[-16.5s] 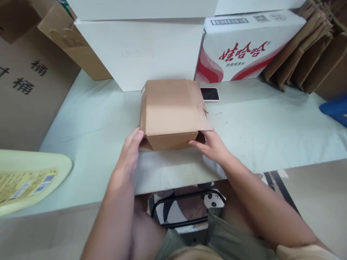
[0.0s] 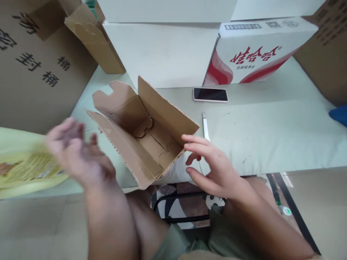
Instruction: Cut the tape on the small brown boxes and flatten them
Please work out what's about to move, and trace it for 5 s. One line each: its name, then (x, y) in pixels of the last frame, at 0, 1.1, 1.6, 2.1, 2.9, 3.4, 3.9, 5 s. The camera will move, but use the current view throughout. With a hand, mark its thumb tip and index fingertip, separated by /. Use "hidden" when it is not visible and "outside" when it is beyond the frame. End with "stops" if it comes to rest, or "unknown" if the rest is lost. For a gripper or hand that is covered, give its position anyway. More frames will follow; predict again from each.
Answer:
white utility knife: (206, 128) (206, 128) (206, 128) (206, 128) (206, 128) (204, 130) (236, 144) (217, 159)
small brown cardboard box: (142, 131) (170, 149) (154, 145) (180, 131) (169, 162) (169, 162) (190, 165) (195, 174)
right hand: (191, 164)/(182, 151) (201, 151)/(196, 142) (204, 141)/(192, 132) (203, 158)/(190, 135) (194, 159)/(182, 149) (205, 139)/(201, 127) (221, 159)/(223, 153) (209, 157)/(203, 153)

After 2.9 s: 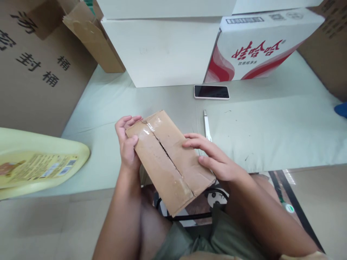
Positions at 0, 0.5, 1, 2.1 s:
white utility knife: (208, 127) (205, 127) (239, 140) (219, 156)
small brown cardboard box: (170, 160) (170, 160) (191, 162) (196, 172)
left hand: (140, 137)/(130, 120) (139, 136)/(133, 123) (158, 130)/(157, 124) (166, 130)/(168, 128)
right hand: (195, 157)/(183, 147) (206, 136)/(202, 125) (223, 156)/(225, 150) (211, 154)/(205, 150)

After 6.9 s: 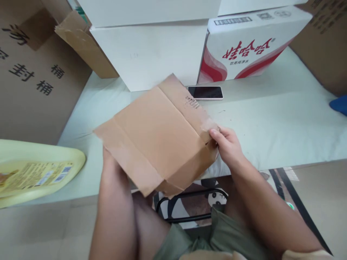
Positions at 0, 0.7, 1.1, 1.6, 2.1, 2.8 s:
small brown cardboard box: (160, 137) (172, 115) outside (298, 30) (298, 30) hidden
left hand: (112, 121)/(123, 121) (88, 126)/(103, 118) (99, 125)/(110, 126) (96, 122)/(108, 124) (65, 137)/(76, 140) (70, 139)/(84, 142)
right hand: (207, 129)/(205, 139) (228, 126)/(222, 127) outside (298, 70)/(301, 59) (251, 69)/(249, 68) unknown

